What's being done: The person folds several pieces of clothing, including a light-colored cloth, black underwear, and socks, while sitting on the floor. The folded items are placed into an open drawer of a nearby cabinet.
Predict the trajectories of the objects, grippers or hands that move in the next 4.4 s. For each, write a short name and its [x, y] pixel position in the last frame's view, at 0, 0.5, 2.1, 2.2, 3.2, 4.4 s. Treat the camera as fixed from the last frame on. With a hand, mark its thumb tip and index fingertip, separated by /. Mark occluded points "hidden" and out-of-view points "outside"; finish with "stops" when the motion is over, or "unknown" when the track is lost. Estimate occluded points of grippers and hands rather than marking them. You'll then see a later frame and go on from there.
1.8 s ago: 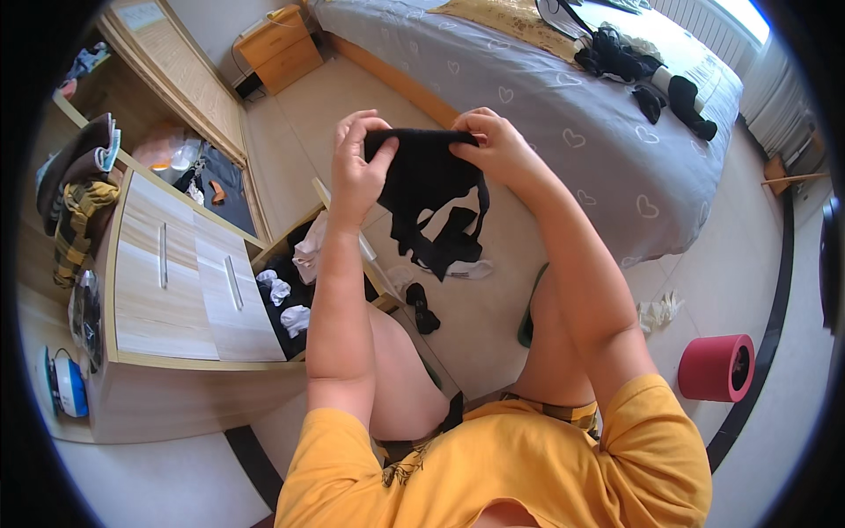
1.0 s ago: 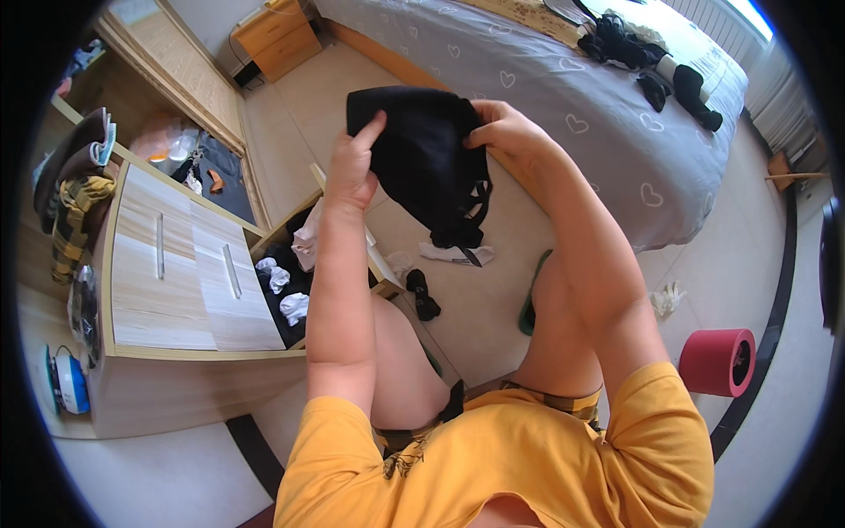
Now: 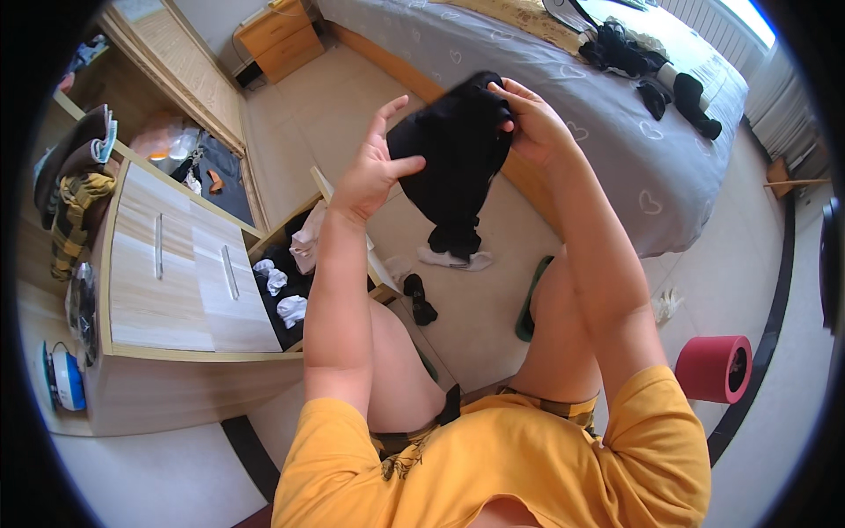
black bra with straps: [452, 148] [404, 130] [447, 178] [447, 175] [418, 148] [400, 169]
left hand: [411, 140]/[399, 101] [336, 117]/[328, 93] [423, 154]/[424, 140] [419, 151]/[421, 139] [385, 128]/[396, 123] [383, 163]/[401, 150]
right hand: [498, 84]/[493, 89] [484, 166]/[476, 144] [458, 121]/[440, 122] [459, 122]/[442, 123] [455, 109]/[450, 118] [427, 168]/[413, 155]

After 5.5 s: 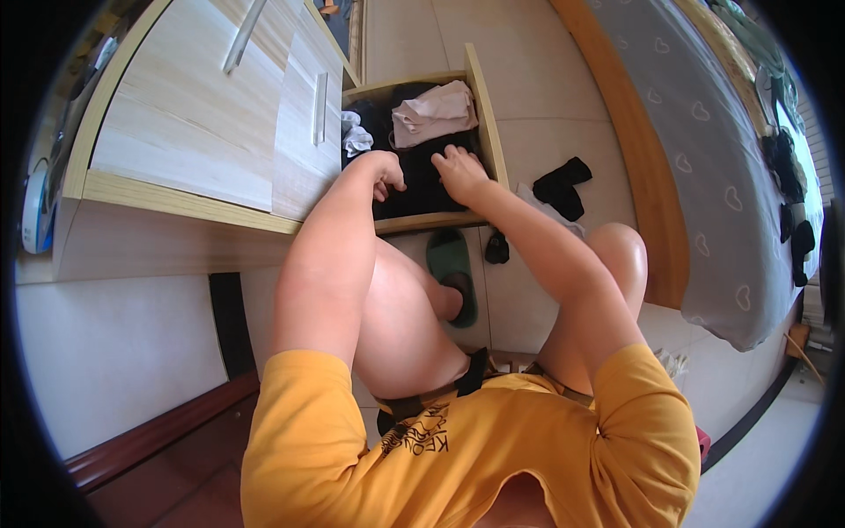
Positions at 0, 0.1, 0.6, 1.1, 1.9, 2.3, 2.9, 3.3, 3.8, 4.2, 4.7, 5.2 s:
black bra with straps: [419, 181] [421, 182] [461, 190] hidden hidden hidden hidden hidden hidden hidden hidden hidden
black lace underwear: hidden hidden [790, 165] [790, 165] [773, 149] [701, 171] [688, 126] [689, 117] [692, 147] [703, 130] [685, 123] [688, 173]
left hand: [403, 187]/[394, 177] [406, 184]/[401, 172] [453, 137]/[450, 136] [688, 192]/[694, 178] [701, 156]/[706, 114] [681, 94]/[693, 107] [638, 37]/[644, 44] [633, 33]/[642, 48] [662, 81]/[664, 103] [645, 115]/[643, 112] [648, 62]/[653, 62] [671, 155]/[663, 136]
right hand: [440, 175]/[436, 165] [439, 175]/[435, 165] [484, 183]/[476, 169] [757, 187]/[768, 184] [768, 130]/[769, 105] [722, 154]/[719, 120] [723, 121]/[721, 115] [731, 134]/[735, 125] [723, 121]/[704, 99] [743, 133]/[734, 111] [704, 121]/[686, 111] [706, 120]/[689, 105]

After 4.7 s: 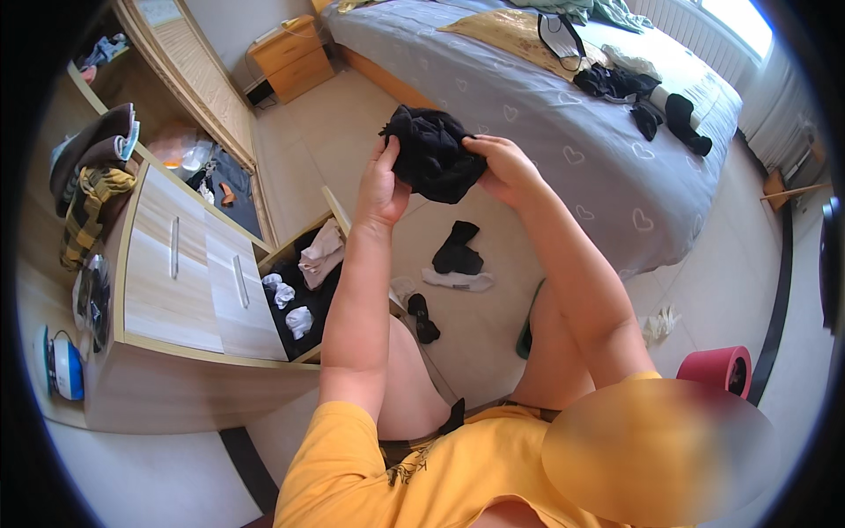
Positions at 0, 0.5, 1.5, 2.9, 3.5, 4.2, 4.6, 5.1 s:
black lace underwear: [434, 154] [468, 183] [434, 195] [469, 197] [451, 179] [438, 183] [432, 181] [449, 186]
left hand: [391, 136]/[403, 128] [458, 180]/[453, 169] [408, 162]/[396, 158] [451, 206]/[453, 177] [364, 161]/[369, 154] [343, 164]/[346, 161] [322, 167]/[320, 176] [361, 172]/[358, 154]
right hand: [468, 130]/[456, 135] [469, 128]/[452, 130] [450, 129]/[439, 130] [478, 116]/[470, 115] [501, 132]/[505, 117] [512, 126]/[507, 118] [542, 130]/[538, 120] [538, 134]/[540, 134]

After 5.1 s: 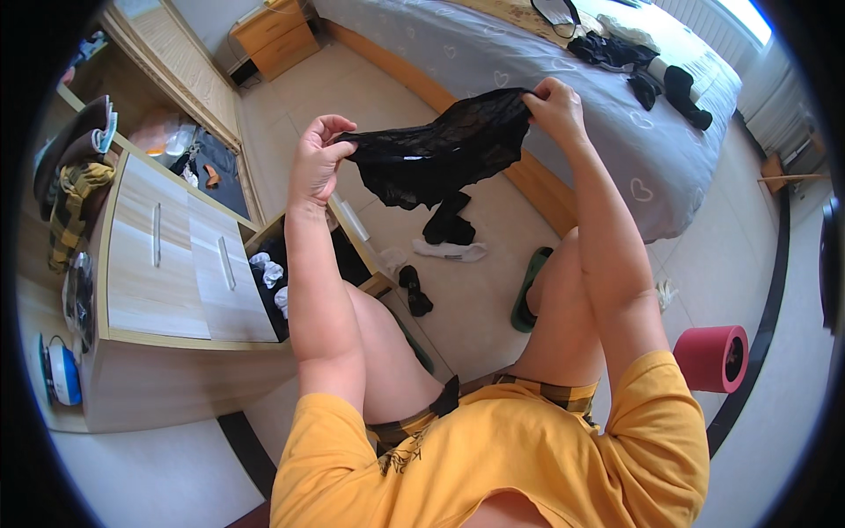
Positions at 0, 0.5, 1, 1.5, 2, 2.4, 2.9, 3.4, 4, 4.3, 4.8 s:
black lace underwear: [438, 152] [432, 140] [454, 131] [450, 152] [440, 150] [411, 129] [431, 151] [423, 151] [427, 153] [433, 149] [404, 147]
left hand: [346, 140]/[342, 122] [323, 137]/[331, 124] [341, 151]/[341, 130] [348, 113]/[361, 114] [419, 100]/[426, 99] [370, 100]/[383, 89] [393, 119]/[382, 99] [385, 136]/[377, 105] [377, 135]/[380, 128] [380, 119]/[391, 122] [358, 139]/[356, 122]
right hand: [534, 99]/[535, 99] [534, 92]/[531, 78] [551, 75]/[544, 75] [542, 82]/[538, 89] [431, 93]/[420, 90] [442, 125]/[443, 94] [448, 102]/[458, 91] [446, 122]/[443, 108] [461, 140]/[455, 121] [452, 112]/[448, 114] [437, 133]/[431, 130]

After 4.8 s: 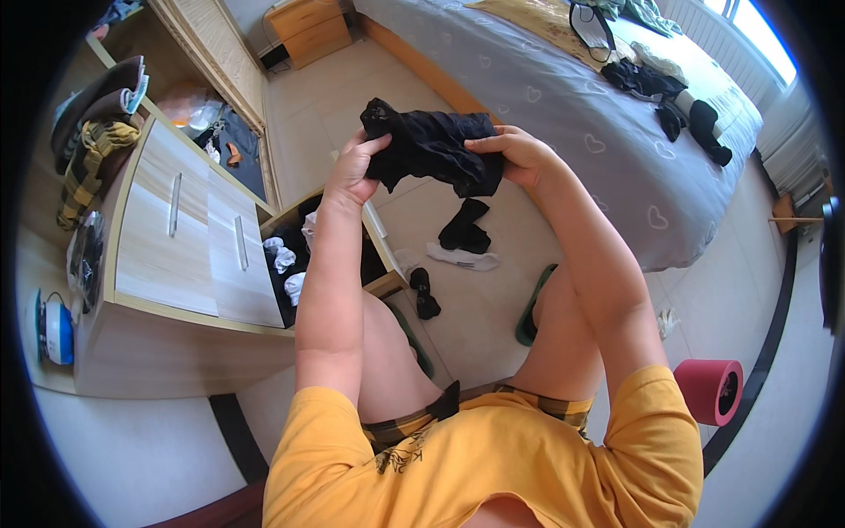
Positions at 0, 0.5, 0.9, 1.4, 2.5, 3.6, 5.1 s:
black lace underwear: [434, 149] [393, 131] [293, 210] [330, 260] hidden hidden hidden
black underwear with gray lining: [640, 79] [640, 79] [640, 79] [640, 79] [640, 79] [457, 118] [477, 153]
left hand: [390, 135]/[389, 119] [394, 124]/[394, 116] [292, 199]/[284, 187] [341, 268]/[337, 262] [527, 167]/[529, 148] [454, 106]/[469, 99] [476, 156]/[462, 133]
right hand: [469, 140]/[462, 136] [411, 166]/[403, 141] [348, 195]/[348, 189] [338, 261]/[334, 255] [598, 111]/[607, 103] [476, 150]/[500, 150] [505, 89]/[496, 89]

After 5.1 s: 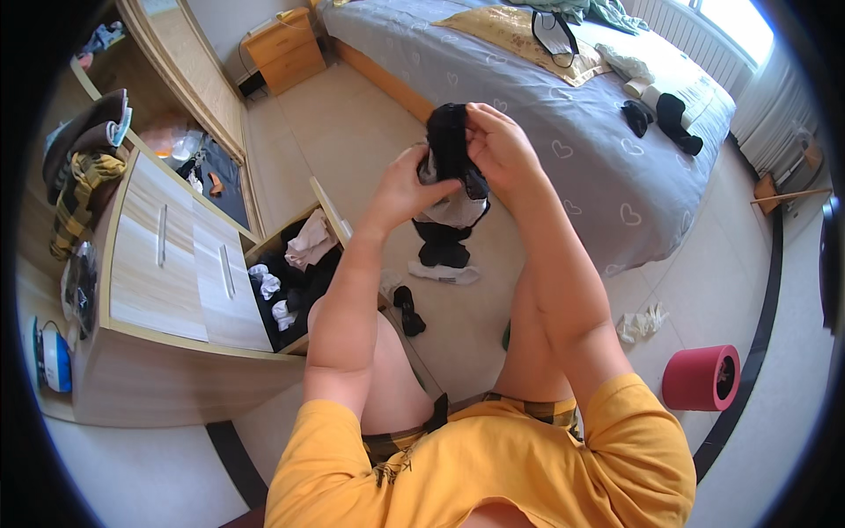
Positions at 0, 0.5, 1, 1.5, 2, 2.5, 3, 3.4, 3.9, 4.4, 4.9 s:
black underwear with gray lining: [450, 169] [408, 153] [441, 155] [437, 171] [399, 149] [396, 155] [425, 151] [435, 164] [426, 137] [413, 154] [449, 127]
left hand: [445, 173]/[431, 152] [368, 131]/[390, 124] [380, 151]/[377, 130] [415, 149]/[406, 121] [342, 131]/[333, 127] [335, 138]/[338, 129] [349, 158]/[360, 158] [355, 152]/[382, 151] [363, 149]/[386, 134] [360, 143]/[394, 133] [401, 140]/[410, 169]
right hand: [470, 105]/[461, 106] [439, 163]/[431, 146] [452, 150]/[442, 119] [446, 127]/[450, 126] [450, 131]/[450, 130] [438, 160]/[438, 149] [492, 112]/[491, 117] [500, 134]/[495, 138] [489, 105]/[475, 94] [429, 158]/[433, 145] [482, 116]/[479, 110]

